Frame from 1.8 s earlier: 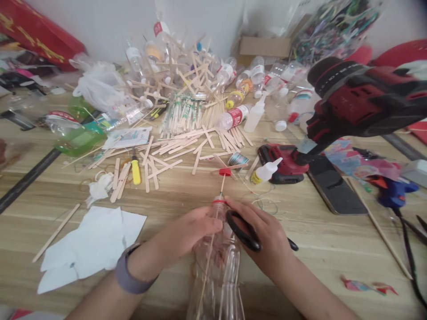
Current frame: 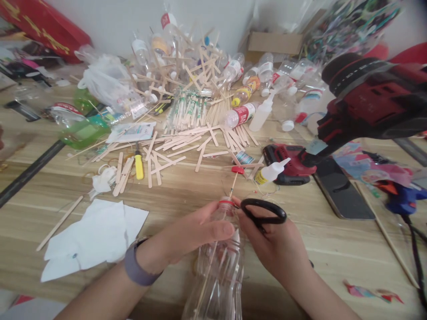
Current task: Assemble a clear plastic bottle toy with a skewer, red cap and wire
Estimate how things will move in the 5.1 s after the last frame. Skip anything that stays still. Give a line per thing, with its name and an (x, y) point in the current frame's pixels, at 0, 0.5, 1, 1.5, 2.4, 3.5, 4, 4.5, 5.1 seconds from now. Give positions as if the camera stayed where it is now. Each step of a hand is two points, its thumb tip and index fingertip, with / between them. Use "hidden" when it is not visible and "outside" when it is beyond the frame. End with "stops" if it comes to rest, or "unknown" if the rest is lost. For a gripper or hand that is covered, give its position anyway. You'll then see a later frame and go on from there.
clear plastic bottle with skewer and red cap: (218, 265) (226, 264) (226, 262) (228, 263) (229, 264) (212, 273) (212, 273) (216, 276) (217, 273)
black-handled scissors: (259, 214) (263, 214) (262, 211) (261, 215) (266, 214) (257, 221) (254, 227) (254, 223) (257, 218)
left hand: (239, 225)/(242, 206) (243, 234)/(247, 211) (243, 233)/(244, 207) (244, 234)/(247, 210) (241, 222)/(252, 210) (230, 207)/(232, 203) (229, 205)/(234, 216) (233, 208)/(237, 228) (229, 207)/(233, 228)
right hand: (241, 212)/(230, 208) (240, 209)/(232, 214) (239, 208)/(231, 210) (237, 210)/(227, 207) (239, 210)/(229, 212) (232, 220)/(228, 230) (231, 220)/(219, 217) (233, 217)/(221, 213) (231, 216)/(222, 219)

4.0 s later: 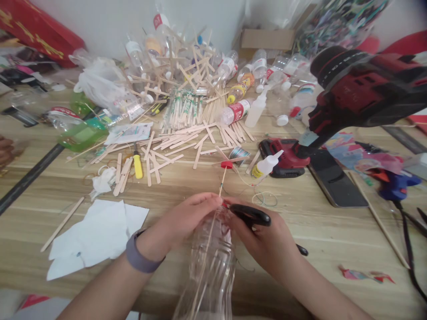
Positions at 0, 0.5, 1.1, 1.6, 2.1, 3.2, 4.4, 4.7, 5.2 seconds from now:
clear plastic bottle with skewer and red cap: (211, 262) (214, 264) (216, 262) (211, 262) (211, 268) (213, 264) (191, 268) (167, 278) (170, 277)
black-handled scissors: (250, 217) (250, 214) (253, 209) (254, 211) (268, 203) (251, 213) (249, 200) (248, 200) (237, 197)
left hand: (226, 198)/(231, 208) (229, 200)/(234, 219) (226, 200)/(230, 220) (227, 201)/(232, 219) (225, 203)/(235, 226) (225, 200)/(234, 217) (221, 199)/(225, 221) (217, 206)/(220, 231) (222, 208)/(223, 238)
right hand: (228, 212)/(217, 209) (230, 209)/(219, 206) (228, 208)/(219, 212) (229, 212)/(222, 221) (240, 202)/(234, 206) (229, 211)/(227, 225) (232, 209)/(230, 211) (233, 209)/(242, 216) (229, 208)/(227, 193)

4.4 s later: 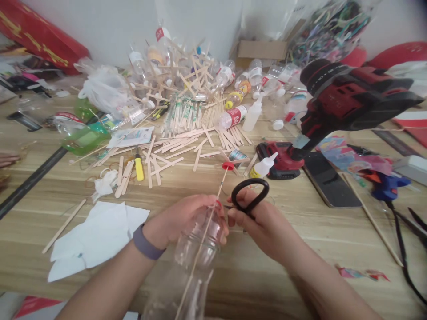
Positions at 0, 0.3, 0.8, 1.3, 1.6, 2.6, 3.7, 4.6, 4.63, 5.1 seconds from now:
clear plastic bottle with skewer and red cap: (192, 265) (169, 274) (172, 274) (170, 278) (171, 284) (176, 281) (183, 278) (183, 278) (183, 278) (192, 266)
black-handled scissors: (247, 200) (246, 199) (235, 197) (230, 201) (230, 205) (236, 216) (247, 215) (241, 216) (240, 218) (228, 242)
left hand: (220, 199)/(224, 220) (217, 205)/(220, 230) (221, 207)/(222, 236) (225, 212)/(222, 238) (226, 217)/(222, 241) (222, 234)/(224, 243) (216, 215)/(222, 229) (218, 212)/(220, 225) (218, 212)/(220, 226) (220, 204)/(228, 210)
right hand: (230, 209)/(229, 211) (231, 208)/(240, 216) (228, 208)/(226, 193) (224, 217)/(219, 200) (224, 221)/(218, 203) (219, 220)/(216, 208) (234, 225)/(231, 227) (234, 219)/(231, 224) (234, 219)/(229, 223) (234, 222)/(221, 201)

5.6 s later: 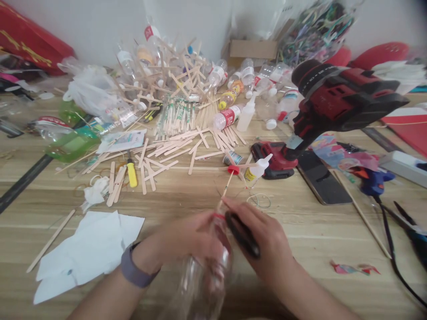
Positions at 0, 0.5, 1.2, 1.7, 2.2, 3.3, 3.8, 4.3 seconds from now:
clear plastic bottle with skewer and red cap: (190, 271) (191, 265) (188, 272) (198, 271) (204, 268) stops
black-handled scissors: (244, 235) (259, 213) (243, 216) (244, 220) (247, 219) (246, 216) stops
right hand: (234, 213)/(220, 199) (235, 209)/(224, 198) (224, 216)/(214, 210) (227, 217)/(215, 206) (227, 215)/(216, 208) (229, 212)/(219, 200) (230, 210)/(220, 204) (230, 210)/(220, 205)

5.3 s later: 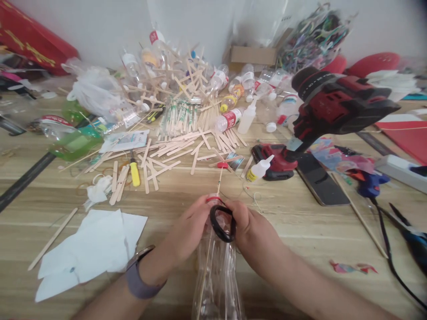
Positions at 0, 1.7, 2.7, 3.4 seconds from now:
black-handled scissors: (225, 223) (226, 216) (219, 218) (216, 211)
left hand: (220, 202)/(225, 203) (216, 197)/(228, 206) (213, 195)/(216, 202) (214, 202)/(221, 200)
right hand: (229, 215)/(220, 210) (234, 209)/(222, 210) (222, 202)/(214, 204) (226, 205)/(217, 205)

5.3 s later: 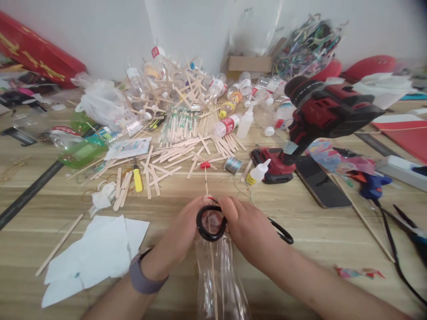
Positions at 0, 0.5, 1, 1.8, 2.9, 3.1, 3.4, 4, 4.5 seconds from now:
black-handled scissors: (216, 221) (216, 221) (214, 213) (216, 206) (224, 193) (225, 197) (231, 194) (228, 203) (228, 203)
left hand: (213, 207)/(216, 208) (218, 212)/(221, 210) (210, 205)/(218, 209) (218, 201)/(227, 209) (214, 202)/(221, 213) (212, 201)/(217, 212) (210, 199)/(216, 211) (210, 200)/(217, 209) (217, 204)/(221, 216)
right hand: (224, 210)/(219, 214) (226, 210)/(221, 212) (229, 210)/(211, 198) (224, 210)/(214, 212) (219, 206)/(219, 216) (219, 206)/(213, 201) (222, 201)/(218, 200) (218, 208)/(217, 215) (219, 203)/(211, 205)

